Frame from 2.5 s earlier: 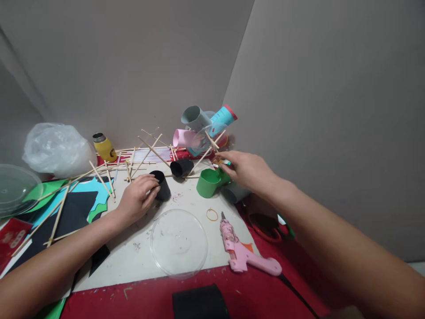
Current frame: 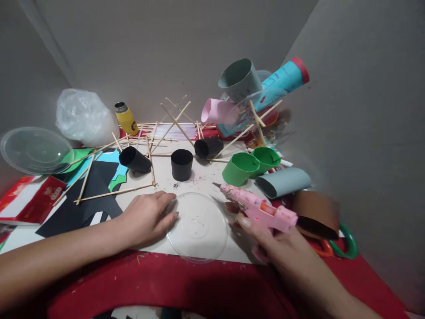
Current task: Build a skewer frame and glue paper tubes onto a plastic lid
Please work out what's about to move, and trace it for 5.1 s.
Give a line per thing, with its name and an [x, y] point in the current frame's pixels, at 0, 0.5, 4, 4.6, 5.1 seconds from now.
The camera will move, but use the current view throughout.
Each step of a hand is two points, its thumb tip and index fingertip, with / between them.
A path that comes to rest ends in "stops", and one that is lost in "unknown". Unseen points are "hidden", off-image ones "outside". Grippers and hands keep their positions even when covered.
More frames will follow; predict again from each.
pink hot glue gun: [259, 211] [259, 225] hidden [262, 201] [240, 216]
clear round plastic lid: [197, 227] [198, 229] hidden [208, 237] [199, 232]
right hand: [238, 215]/[226, 196] [239, 223]/[226, 212] unknown

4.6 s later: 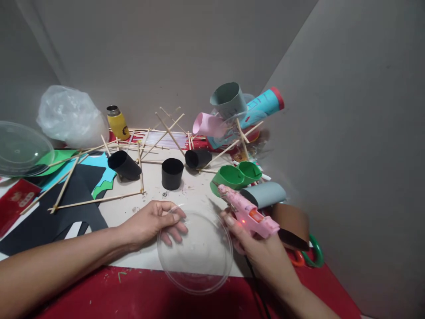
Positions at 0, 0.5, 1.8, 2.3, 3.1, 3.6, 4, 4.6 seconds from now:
pink hot glue gun: [247, 214] [230, 230] [223, 234] [221, 234] [221, 234] [221, 238] [221, 240] [218, 243]
clear round plastic lid: [196, 251] [189, 246] [184, 240] [183, 241] [184, 241] [183, 240] [183, 239] [182, 236]
left hand: [187, 216]/[185, 220] [184, 216]/[183, 210] [181, 210]/[174, 210] [182, 211]/[175, 211] [182, 213]/[175, 211] [182, 212]/[174, 210] [180, 211]/[174, 208] [178, 209]/[172, 206]
right hand: [224, 216]/[222, 204] [213, 231]/[203, 215] [209, 238]/[198, 224] [208, 236]/[196, 224] [207, 238]/[195, 221] [207, 243]/[194, 225] [208, 245]/[194, 228] [208, 245]/[192, 232]

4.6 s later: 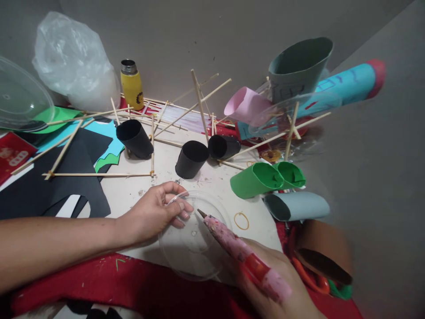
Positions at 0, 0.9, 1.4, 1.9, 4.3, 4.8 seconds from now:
short black paper tube: [191, 159] [191, 159] [191, 159] [191, 159] [191, 159] [196, 191]
pink hot glue gun: [244, 257] [245, 260] [245, 260] [247, 254] [292, 243] [296, 240]
clear round plastic lid: [195, 236] [195, 236] [195, 237] [196, 242] [187, 244] [187, 244]
left hand: [194, 202]/[185, 196] [193, 205]/[188, 198] [194, 204]/[188, 199] [197, 208]/[190, 201] [186, 169]/[187, 164] [188, 177]/[181, 184]
right hand: [229, 256]/[208, 234] [230, 260]/[208, 234] [228, 259]/[207, 236] [230, 255]/[212, 233] [258, 235]/[246, 248] unknown

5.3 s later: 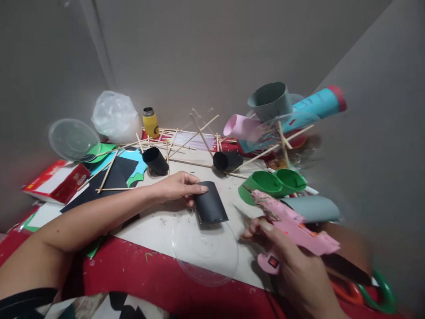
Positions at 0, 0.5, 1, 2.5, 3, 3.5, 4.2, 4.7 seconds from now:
short black paper tube: [210, 204] [211, 192] [219, 200] [215, 201] [212, 201] [209, 200] stops
pink hot glue gun: [291, 226] [289, 221] [284, 222] hidden [261, 240] [262, 242] [272, 232] [271, 224]
left hand: [212, 189]/[198, 197] [209, 177]/[195, 185] [221, 185]/[202, 192] [220, 189]/[207, 196] [217, 188]/[209, 195] [197, 183]/[197, 182] [202, 229]/[221, 210] [208, 233]/[227, 211]

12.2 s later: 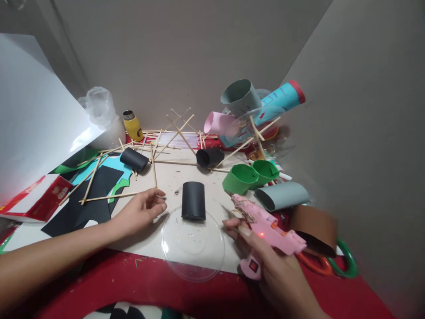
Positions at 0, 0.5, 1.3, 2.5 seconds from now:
short black paper tube: [193, 201] [193, 201] [187, 213] [184, 192]
pink hot glue gun: [266, 229] [272, 257] [276, 260] hidden
clear round plastic lid: [193, 244] [194, 244] [194, 259] [186, 234]
left hand: [169, 204]/[168, 197] [168, 227]/[165, 217] [164, 248]/[162, 244] [167, 217]/[157, 216]
right hand: [240, 228]/[231, 227] [241, 272]/[237, 251] [247, 270]/[240, 246] unknown

